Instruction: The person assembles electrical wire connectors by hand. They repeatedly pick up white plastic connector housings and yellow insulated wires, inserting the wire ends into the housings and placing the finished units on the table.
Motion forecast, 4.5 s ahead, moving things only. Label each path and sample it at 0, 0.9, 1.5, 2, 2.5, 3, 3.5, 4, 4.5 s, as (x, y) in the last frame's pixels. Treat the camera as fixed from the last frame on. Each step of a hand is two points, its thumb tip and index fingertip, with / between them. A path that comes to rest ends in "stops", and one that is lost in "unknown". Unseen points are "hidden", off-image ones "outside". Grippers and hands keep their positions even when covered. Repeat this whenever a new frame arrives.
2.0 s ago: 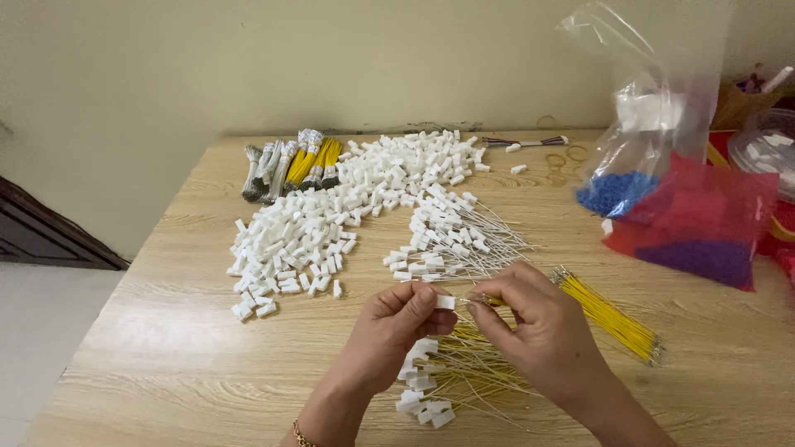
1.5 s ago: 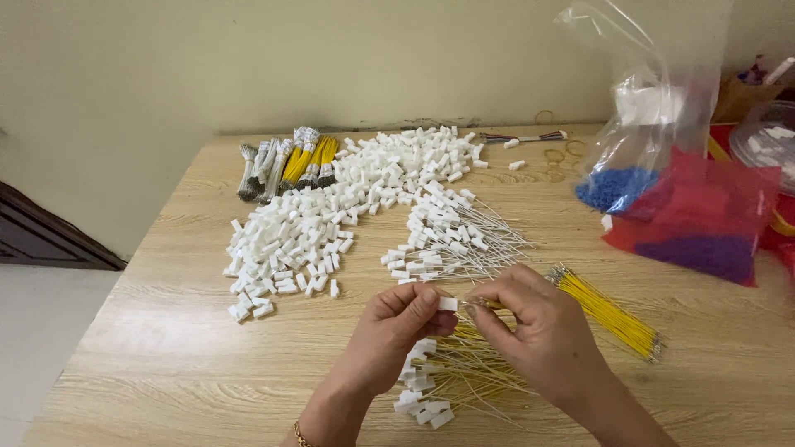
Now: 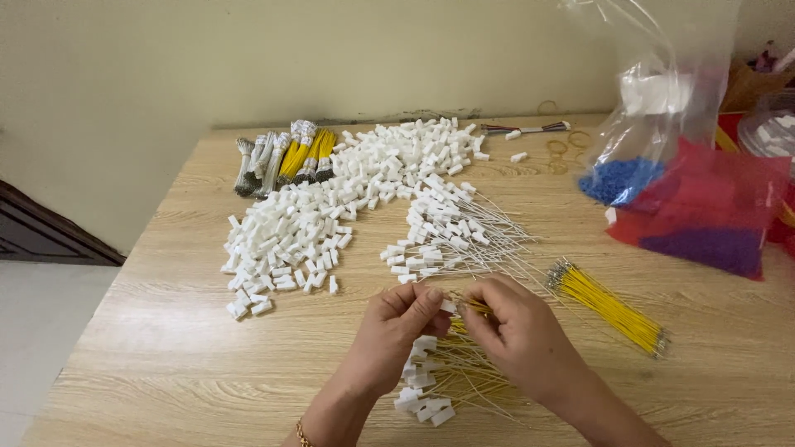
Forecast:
white connector with white wire: hidden (415, 262) (422, 280) (438, 308) (438, 311) (441, 311) (444, 312) hidden hidden
small bunch of yellow wires: (477, 307) (533, 276) (506, 290) (481, 303) (479, 309) (479, 308) (479, 313) (473, 306) (505, 300)
left hand: (434, 293)/(443, 309) (416, 266)/(408, 261) (428, 290)/(423, 280) (424, 308)/(429, 301) (422, 309)/(430, 304) (425, 306)/(434, 303) (429, 306)/(435, 301) (421, 273)/(416, 256) (431, 266)/(426, 258)
right hand: (467, 314)/(471, 308) (508, 286)/(507, 280) (484, 294)/(483, 288) (466, 312)/(467, 299) (462, 319)/(470, 310) (461, 318)/(467, 312) (462, 321)/(468, 315) (468, 312)/(466, 310) (480, 306)/(480, 302)

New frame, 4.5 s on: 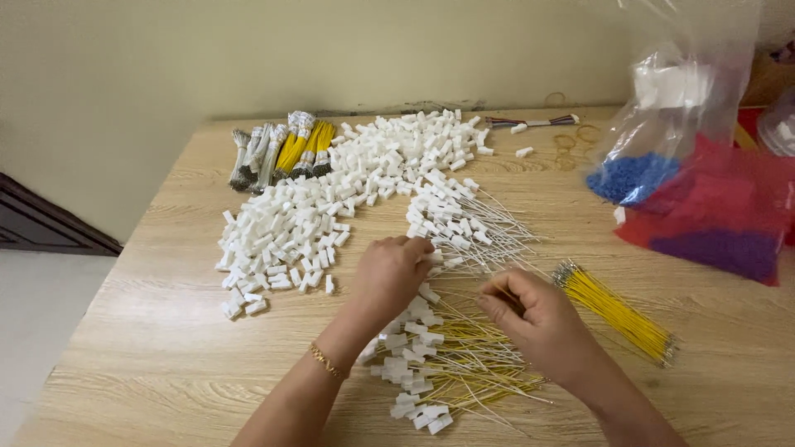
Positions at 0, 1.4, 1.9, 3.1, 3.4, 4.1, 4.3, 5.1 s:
white connector with white wire: (434, 257) (440, 304) (444, 305) hidden hidden hidden hidden hidden
white connector with white wire: hidden hidden hidden (393, 249) (393, 251) (446, 304) stops
small bunch of yellow wires: (508, 298) (486, 302) (479, 303) (472, 308) (494, 298) (501, 302) (504, 306) (488, 310)
left hand: (433, 262)/(427, 254) (426, 296)/(440, 292) (433, 300)/(443, 294) (396, 258)/(394, 240) (396, 258)/(394, 246) (440, 308)/(450, 297) (443, 304)/(454, 295) (433, 306)/(446, 298)
right hand: (482, 304)/(483, 300) (473, 315)/(478, 304) (468, 316)/(471, 304) (469, 313)/(467, 307) (475, 305)/(483, 293) (478, 313)/(477, 306) (479, 314)/(479, 310) (472, 318)/(469, 304)

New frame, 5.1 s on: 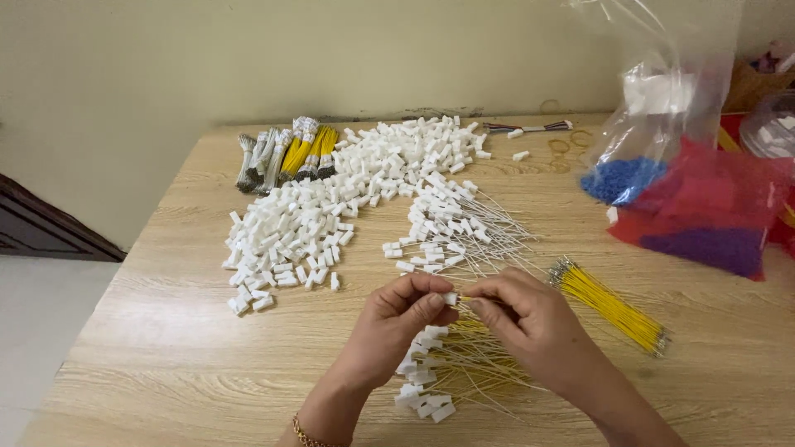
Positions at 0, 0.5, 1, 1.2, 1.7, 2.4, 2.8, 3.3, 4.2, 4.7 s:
white connector with white wire: (405, 266) (405, 266) (405, 266) (401, 266) (400, 260) (442, 297) (444, 298) (450, 303) (453, 305) (452, 309)
left hand: (436, 298)/(448, 290) (445, 303)/(454, 298) (396, 269)/(398, 258) (404, 278)/(402, 269) (400, 269)/(396, 259) (422, 288)/(446, 290) (426, 290)/(449, 293) (433, 294)/(453, 295) (434, 296)/(450, 300) (436, 298)/(451, 303)
right hand: (474, 307)/(471, 295) (471, 310)/(478, 306) (468, 305)/(465, 310) (484, 291)/(483, 276) (474, 301)/(475, 298) (470, 305)/(473, 298) (473, 305)/(478, 300) (478, 309)/(483, 310) (474, 309)/(478, 310) (468, 312)/(474, 311)

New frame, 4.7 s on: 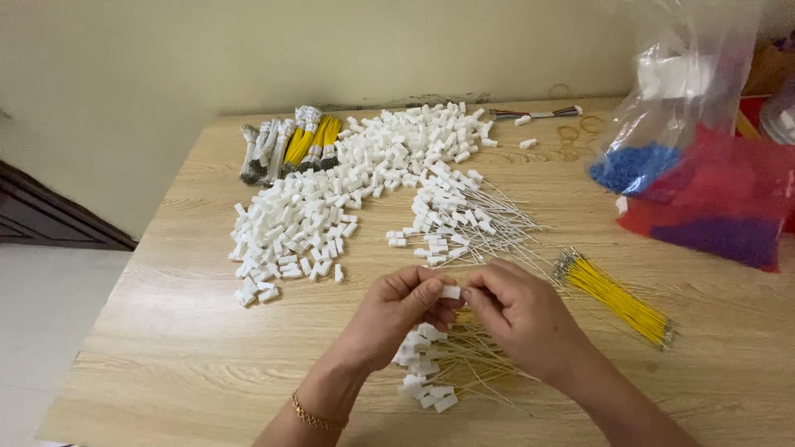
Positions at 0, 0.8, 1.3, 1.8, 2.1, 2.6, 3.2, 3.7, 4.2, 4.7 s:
white connector with white wire: hidden hidden hidden hidden hidden (407, 281) (423, 281) (430, 280) (437, 285) (436, 282)
small bunch of yellow wires: hidden (578, 270) (613, 250) (554, 247) (496, 263) (474, 271) (470, 286) (467, 281) stops
left hand: (435, 282)/(451, 287) (394, 325)/(395, 302) (389, 280)/(391, 266) (429, 280)/(423, 272) (416, 289)/(414, 284) (411, 284)/(409, 279) (428, 285)/(432, 276) (428, 279)/(436, 274) (435, 285)/(443, 273) (438, 281)/(444, 281)
right hand: (467, 295)/(473, 294) (580, 282)/(598, 276) (611, 260)/(620, 255) (553, 261)/(550, 252) (490, 278)/(487, 272) (466, 281)/(465, 279) (454, 294)/(454, 287) (457, 288)/(453, 288) (459, 291)/(456, 291) (453, 289)/(448, 286)

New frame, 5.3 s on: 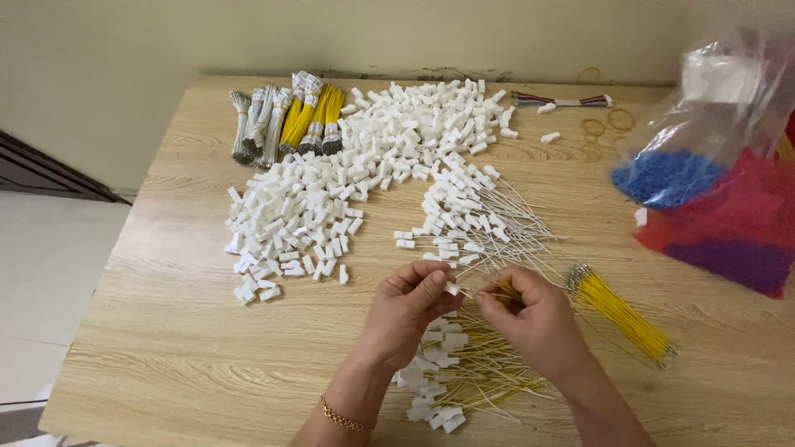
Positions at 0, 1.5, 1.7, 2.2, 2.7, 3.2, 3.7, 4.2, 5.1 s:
white connector with white wire: hidden hidden hidden hidden hidden (432, 291) (439, 292) (426, 274) (457, 294)
small bunch of yellow wires: (507, 289) (484, 299) (478, 299) (480, 288) (550, 271) (527, 283) (502, 284) (510, 283) (497, 291)
left hand: (438, 275)/(445, 270) (441, 280)/(448, 285) (440, 282)/(445, 289) (439, 289)/(439, 298) (446, 288)/(433, 278) (436, 290)/(436, 285) (442, 295)/(441, 287) (425, 279)/(430, 271) (456, 295)/(457, 291)
right hand: (482, 300)/(485, 298) (477, 309)/(481, 294) (469, 307)/(475, 298) (475, 295)/(465, 296) (533, 283)/(532, 277) (510, 291)/(506, 289) (493, 295)/(490, 289) (498, 293)/(494, 287) (481, 301)/(475, 293)

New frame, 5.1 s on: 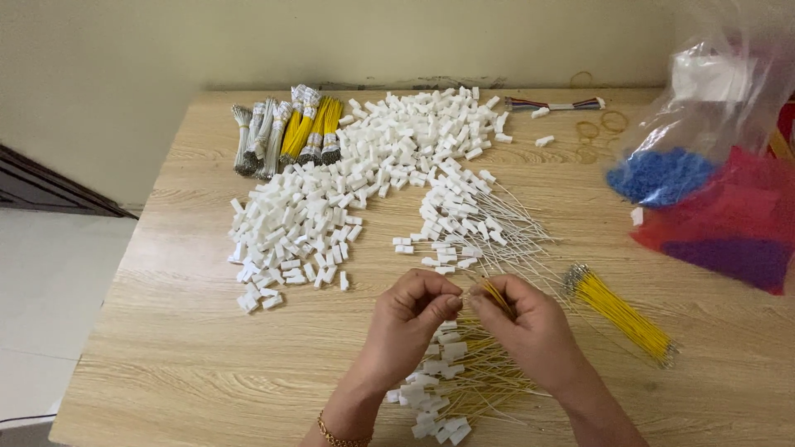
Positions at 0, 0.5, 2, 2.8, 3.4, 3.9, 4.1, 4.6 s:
white connector with white wire: hidden hidden hidden (428, 266) (461, 293) (449, 287) (452, 291) (453, 293)
small bunch of yellow wires: (494, 294) (500, 298) (515, 294) (508, 287) (504, 296) (513, 294) (506, 295) (498, 303)
left hand: (453, 299)/(455, 295) (448, 298)/(450, 282) (431, 305)/(429, 291) (430, 275)/(431, 264) (461, 296)/(467, 290) (450, 289)/(451, 276) (449, 293)/(452, 277) (450, 298)/(451, 279)
right hand: (478, 305)/(472, 297) (484, 307)/(484, 290) (494, 287)/(484, 284) (492, 298)/(486, 288) (482, 307)/(479, 298) (494, 300)/(491, 284) (494, 305)/(493, 292) (484, 311)/(490, 302)

